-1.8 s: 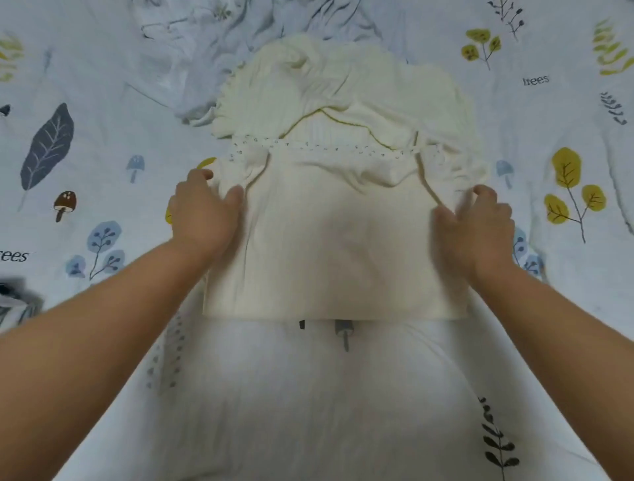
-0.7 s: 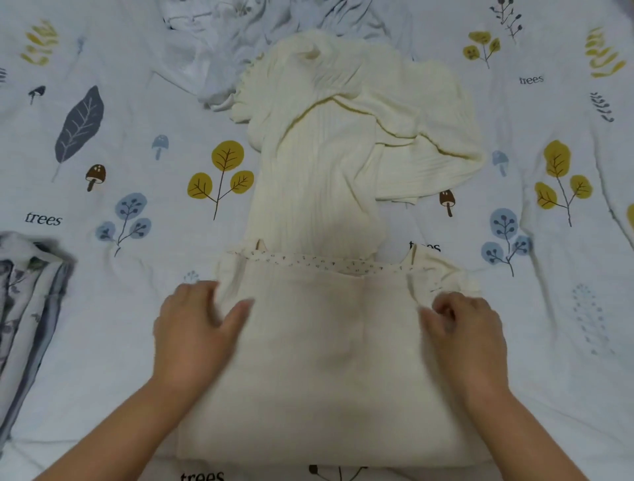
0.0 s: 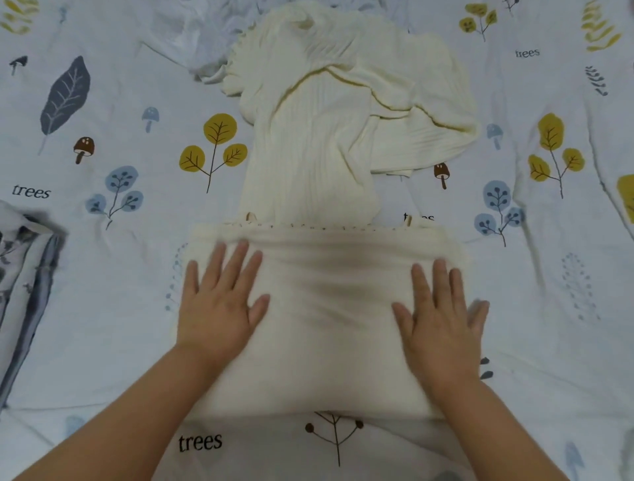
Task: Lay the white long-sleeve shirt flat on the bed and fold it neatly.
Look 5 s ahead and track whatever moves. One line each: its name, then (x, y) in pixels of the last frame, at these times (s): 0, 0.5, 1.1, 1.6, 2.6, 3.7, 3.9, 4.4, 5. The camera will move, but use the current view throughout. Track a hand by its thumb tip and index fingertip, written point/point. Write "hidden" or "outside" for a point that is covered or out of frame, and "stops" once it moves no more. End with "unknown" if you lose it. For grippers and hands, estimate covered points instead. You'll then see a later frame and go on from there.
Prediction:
white long-sleeve shirt with dotted collar: (327, 322) (330, 317) (267, 296) (265, 310) (250, 349) outside outside outside outside
left hand: (266, 288)/(252, 249) (261, 327)/(267, 286) (199, 248)/(236, 260) (178, 270)/(183, 266) (185, 366)/(169, 295) unknown
right hand: (398, 300)/(422, 261) (428, 336)/(432, 330) (174, 338)/(185, 302) (234, 365)/(260, 303) (227, 380)/(249, 320) unknown

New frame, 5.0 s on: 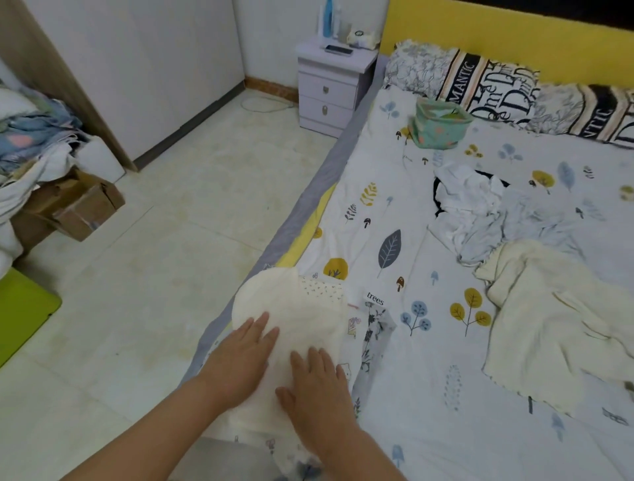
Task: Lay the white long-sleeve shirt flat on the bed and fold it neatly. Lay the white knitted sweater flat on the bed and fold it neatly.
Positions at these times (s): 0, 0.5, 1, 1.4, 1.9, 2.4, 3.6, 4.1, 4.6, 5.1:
white long-sleeve shirt with dotted collar: (282, 347) (280, 325) (280, 325) (280, 325) hidden hidden hidden hidden hidden hidden
cream ribbed knitted sweater with brown lacing: (550, 317) (550, 317) (550, 317) (550, 317) (550, 317) (546, 319) outside outside outside outside
left hand: (267, 351)/(276, 319) (372, 361)/(373, 331) outside/(633, 406) outside (583, 361)/(574, 338) (531, 349)/(522, 319) outside unknown
right hand: (280, 382)/(293, 343) (432, 413)/(424, 387) outside outside outside (579, 368)/(581, 341) outside unknown

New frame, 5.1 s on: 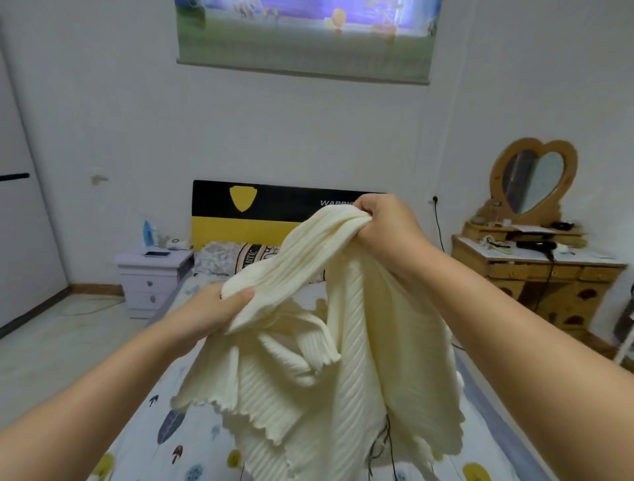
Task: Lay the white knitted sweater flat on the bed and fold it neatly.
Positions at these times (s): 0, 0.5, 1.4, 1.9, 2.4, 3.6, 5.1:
cream ribbed knitted sweater with brown lacing: (332, 352) (335, 371) (297, 402) (283, 385) (269, 359) (317, 420) (324, 455)
left hand: (255, 289)/(253, 292) (303, 259)/(309, 259) (320, 316)/(315, 313) (333, 255)/(320, 264) (285, 200)/(280, 211) (230, 375)/(238, 358) (220, 331)/(195, 344)
right hand: (350, 227)/(344, 226) (339, 288)/(344, 277) (322, 313)/(329, 307) (279, 412)/(310, 387) (315, 416)/(304, 372) (436, 325)/(430, 336) (426, 328)/(433, 342)

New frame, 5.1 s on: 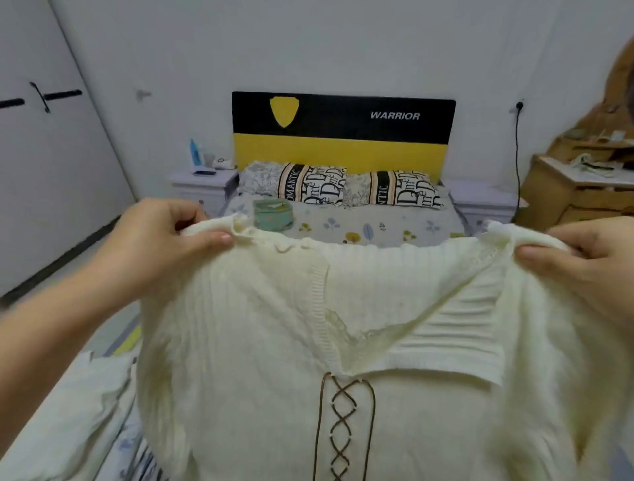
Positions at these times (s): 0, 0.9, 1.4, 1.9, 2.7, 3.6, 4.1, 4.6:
cream ribbed knitted sweater with brown lacing: (347, 377) (332, 395) (331, 409) (331, 409) (328, 420) (329, 452) (329, 447) (326, 443)
left hand: (233, 236)/(204, 248) (289, 326)/(291, 327) (295, 337)/(298, 325) (325, 340)/(320, 344) (299, 387)/(301, 368) outside/(258, 474) outside/(276, 474) (223, 438)/(220, 416)
right hand: (502, 247)/(507, 267) (388, 336)/(390, 343) (388, 348)/(384, 337) (367, 360)/(369, 348) (367, 393)/(366, 375) outside/(388, 462) (337, 471)/(338, 475) (338, 416)/(347, 399)

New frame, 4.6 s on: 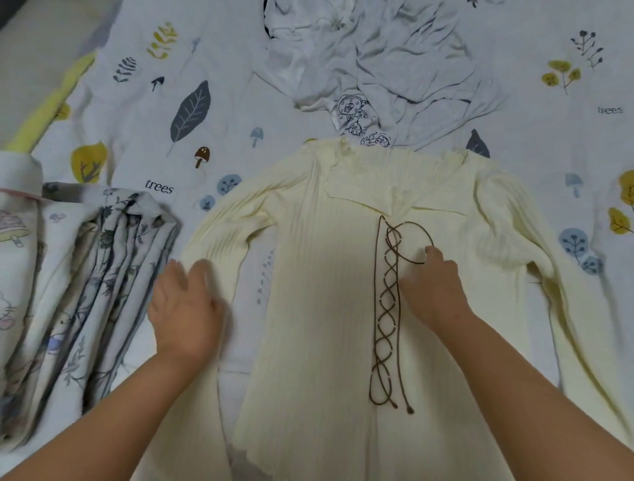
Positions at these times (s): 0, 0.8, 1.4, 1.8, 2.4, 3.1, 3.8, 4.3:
cream ribbed knitted sweater with brown lacing: (388, 317) (389, 303) (391, 301) (387, 306) (391, 306) (401, 317) (393, 315) (395, 315)
left hand: (208, 304)/(197, 270) (315, 226)/(340, 229) (317, 198)/(306, 208) (282, 192)/(266, 197) (424, 337)/(420, 283) (472, 340)/(480, 327) (375, 261)/(366, 277) (343, 335)/(350, 330)
right hand: (409, 277)/(423, 250) (357, 304)/(354, 277) (427, 342)/(439, 308) (460, 368)/(454, 339) (409, 370)/(424, 330) outside (486, 375)/(464, 349) (355, 403)/(360, 398)

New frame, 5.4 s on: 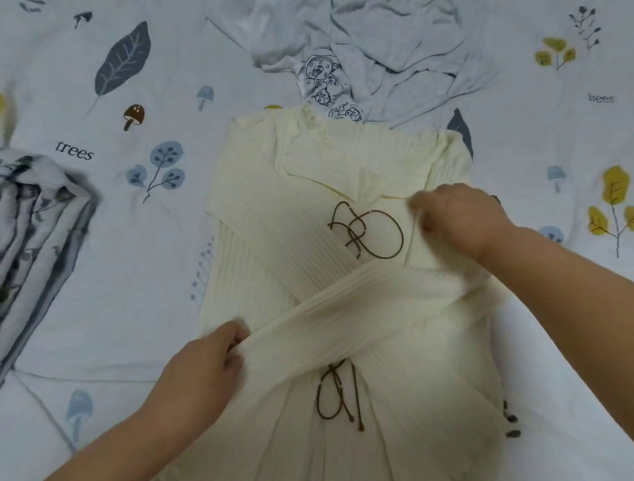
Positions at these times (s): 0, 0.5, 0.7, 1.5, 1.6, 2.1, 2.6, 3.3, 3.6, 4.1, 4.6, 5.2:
cream ribbed knitted sweater with brown lacing: (347, 303) (349, 296) (348, 298) (347, 318) (345, 320) (357, 308) (357, 211) (360, 201) (369, 253) (347, 301) (342, 303) (343, 305)
left hand: (233, 352)/(249, 352) (267, 348)/(276, 310) (270, 355)/(276, 326) (119, 449)/(213, 387) (145, 447)/(220, 393) (187, 330)/(220, 289) (259, 157)/(256, 158) (266, 182)/(231, 160) (227, 202)/(228, 195) (309, 306)/(286, 254) (333, 336)/(314, 284) (267, 352)/(279, 309)
right hand: (432, 212)/(413, 197) (392, 228)/(410, 177) (372, 298)/(375, 252) outside/(456, 419) outside/(449, 434) (497, 341)/(509, 362) (467, 209)/(473, 205) (466, 216)/(496, 221) (497, 254)/(521, 267) (394, 318)/(446, 280) (367, 342)/(387, 313) (477, 368)/(483, 369)

